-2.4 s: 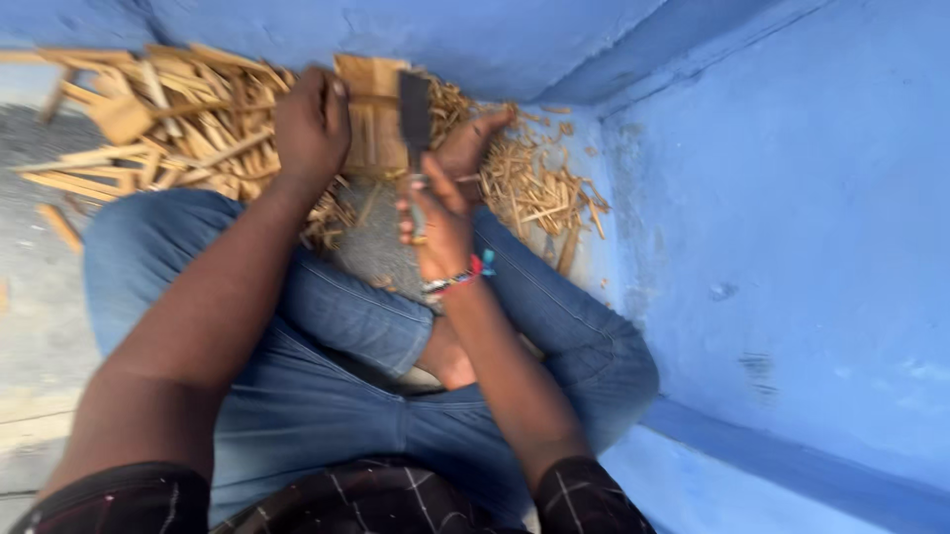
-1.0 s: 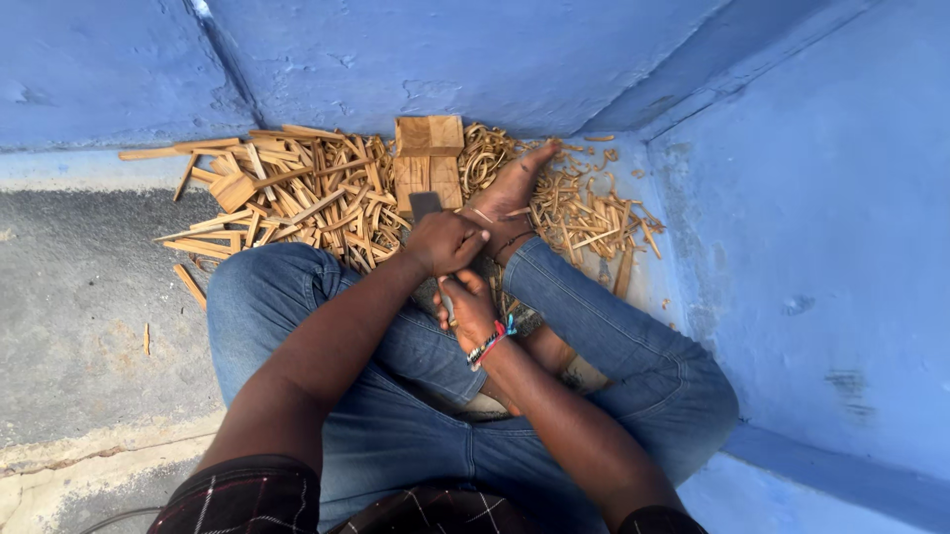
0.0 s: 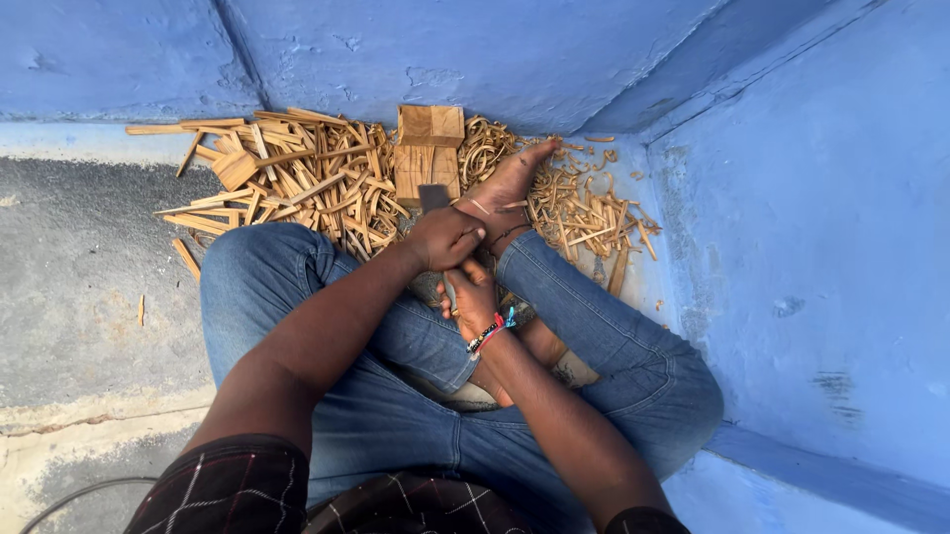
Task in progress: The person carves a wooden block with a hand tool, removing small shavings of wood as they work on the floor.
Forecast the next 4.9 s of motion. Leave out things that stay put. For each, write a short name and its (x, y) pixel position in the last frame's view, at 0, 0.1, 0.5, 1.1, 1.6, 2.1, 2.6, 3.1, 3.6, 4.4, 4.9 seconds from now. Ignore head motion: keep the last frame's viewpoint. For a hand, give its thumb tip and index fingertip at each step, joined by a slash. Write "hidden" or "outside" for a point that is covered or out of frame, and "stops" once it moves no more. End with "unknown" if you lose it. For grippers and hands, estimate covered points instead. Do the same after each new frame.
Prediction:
wide flat chisel: (442, 251) (442, 252) (444, 237) (468, 216) (463, 237) (451, 241) (440, 211) (531, 205) (556, 218) (491, 228) (472, 241)
left hand: (481, 240)/(475, 242) (480, 238)/(471, 242) (478, 222)/(483, 223) (424, 192)/(431, 172) (423, 207)/(427, 198) (424, 201)/(416, 167) (423, 203)/(414, 166) (418, 199)/(421, 182) (417, 188)/(426, 182) (418, 194)/(425, 184) (419, 203)/(426, 183)
right hand: (447, 268)/(443, 267) (448, 268)/(443, 269) (450, 257)/(445, 258) (473, 241)/(476, 218) (465, 253)/(467, 232) (451, 256)/(456, 235) (439, 222)/(445, 205) (532, 228)/(541, 208) (556, 232)/(563, 213) (491, 248)/(495, 224) (475, 263)/(476, 241)

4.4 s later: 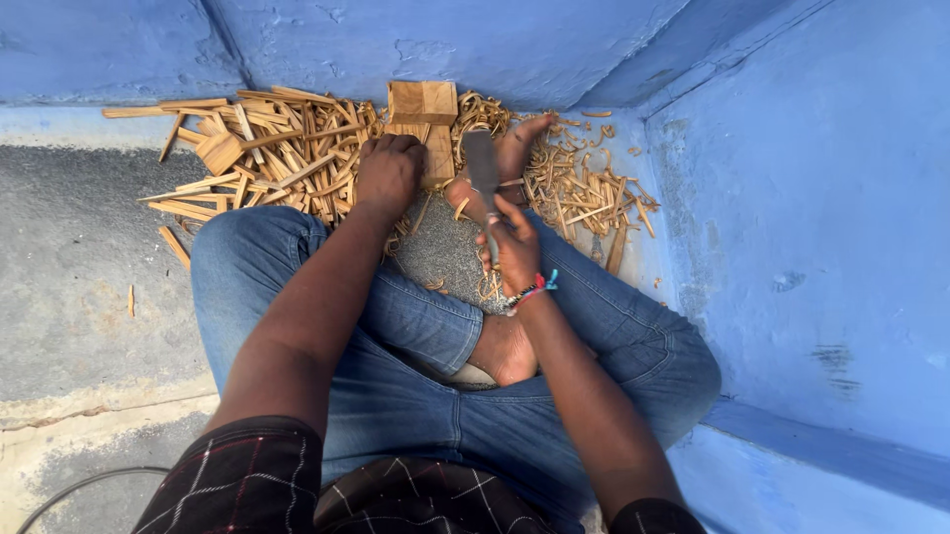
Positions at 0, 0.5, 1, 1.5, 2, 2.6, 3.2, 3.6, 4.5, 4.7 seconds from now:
wide flat chisel: (488, 200) (469, 214) (465, 222) (450, 217) (439, 207) (444, 202) (441, 188) (519, 149) (513, 179) (505, 179)
left hand: (414, 166)/(421, 155) (415, 175)/(422, 155) (418, 169)/(432, 146) (419, 165)/(432, 149) (424, 172)/(435, 151) (440, 200)/(443, 165) (426, 184)/(426, 144) (418, 167)/(424, 145) (412, 183)/(426, 158) (409, 174)/(420, 153)
right hand: (488, 220)/(493, 197) (472, 236)/(473, 215) (467, 244)/(469, 224) (456, 233)/(454, 216) (441, 220)/(443, 204) (448, 216)/(448, 197) (449, 203)/(448, 184) (520, 179)/(531, 153) (513, 195)/(517, 174) (501, 203)/(512, 177)

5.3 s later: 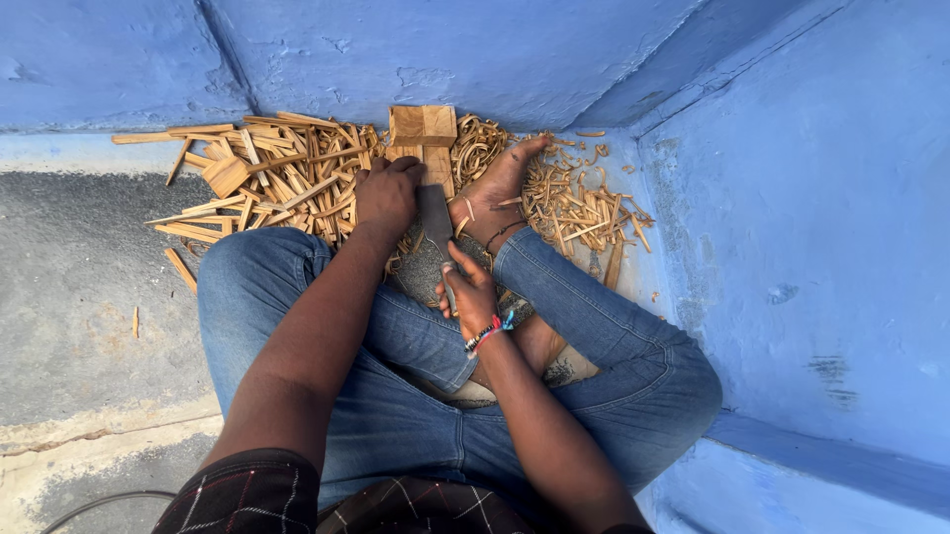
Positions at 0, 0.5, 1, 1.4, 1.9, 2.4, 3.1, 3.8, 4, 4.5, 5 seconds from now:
wide flat chisel: (442, 248) (434, 225) (430, 203) (495, 172) (535, 177) (492, 162) (526, 172) stops
left hand: (409, 187)/(419, 168) (408, 184)/(419, 162) (411, 190)/(421, 163) (407, 185)/(409, 158) (414, 186)/(414, 167) (590, 194)/(600, 161) (292, 150)/(285, 129) (271, 160)/(241, 148) (278, 164)/(244, 146) (336, 145)/(329, 123) (329, 132)/(331, 137)
right hand: (442, 268)/(446, 242) (435, 241)/(438, 220) (433, 217)/(434, 200) (494, 198)/(499, 188) (530, 203)/(538, 183) (495, 200)/(514, 176) (528, 195)/(534, 177) stops

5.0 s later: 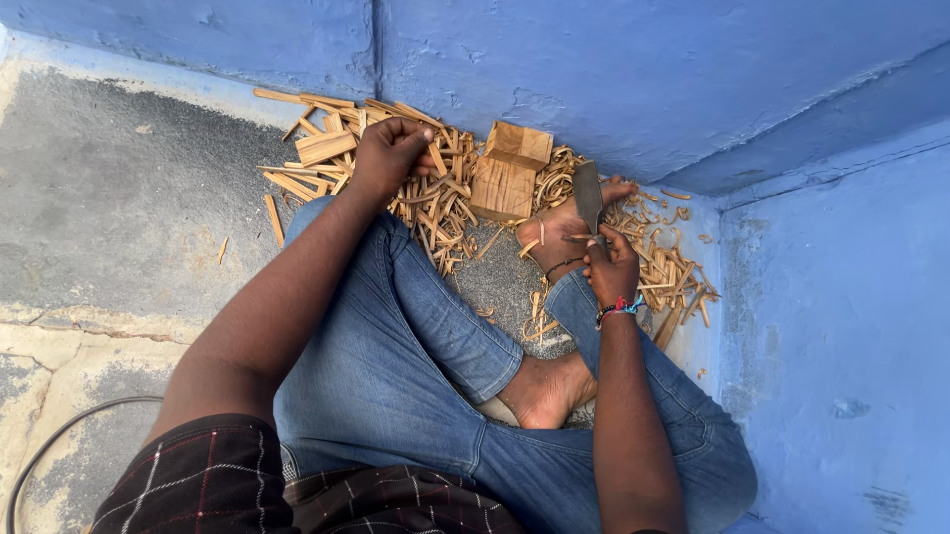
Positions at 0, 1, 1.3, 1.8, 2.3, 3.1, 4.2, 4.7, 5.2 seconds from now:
wide flat chisel: (592, 223) (587, 229) (583, 229) (588, 228) (583, 228) (533, 269) (497, 265) (494, 234) (513, 219)
short wooden stick: (436, 156) (524, 173) (510, 190) (506, 189) (503, 186) (498, 183) (504, 178) (502, 169) (500, 189)
left hand: (427, 131)/(426, 137) (524, 184)/(534, 162) (502, 164)/(505, 166) (497, 172)/(503, 177) (495, 190)/(495, 184) (490, 212)/(493, 200) (485, 211)/(497, 199) (490, 207)/(500, 196) (469, 192)/(486, 169)
right hand: (590, 241)/(598, 225) (582, 247)/(593, 231) (581, 247)/(590, 231) (584, 246)/(591, 232) (581, 248)/(589, 233) (525, 291)/(538, 265) (494, 286)/(500, 265) (495, 248)/(499, 229) (516, 232)/(520, 218)

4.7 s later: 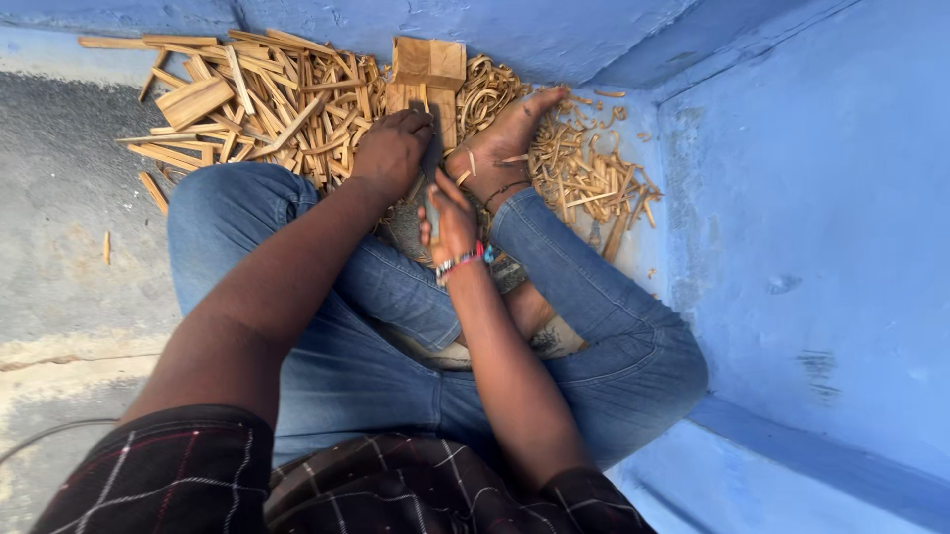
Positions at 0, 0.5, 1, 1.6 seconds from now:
wide flat chisel: (430, 175) (446, 156) (494, 193) (464, 208)
short wooden stick: (423, 101) (424, 125) (418, 115) (424, 115)
left hand: (419, 146)/(427, 132) (391, 135)/(403, 104) (418, 156)/(421, 133) (411, 153)/(423, 135)
right hand: (434, 190)/(435, 169) (451, 171)/(455, 152) (491, 210)/(502, 190) (462, 225)/(469, 205)

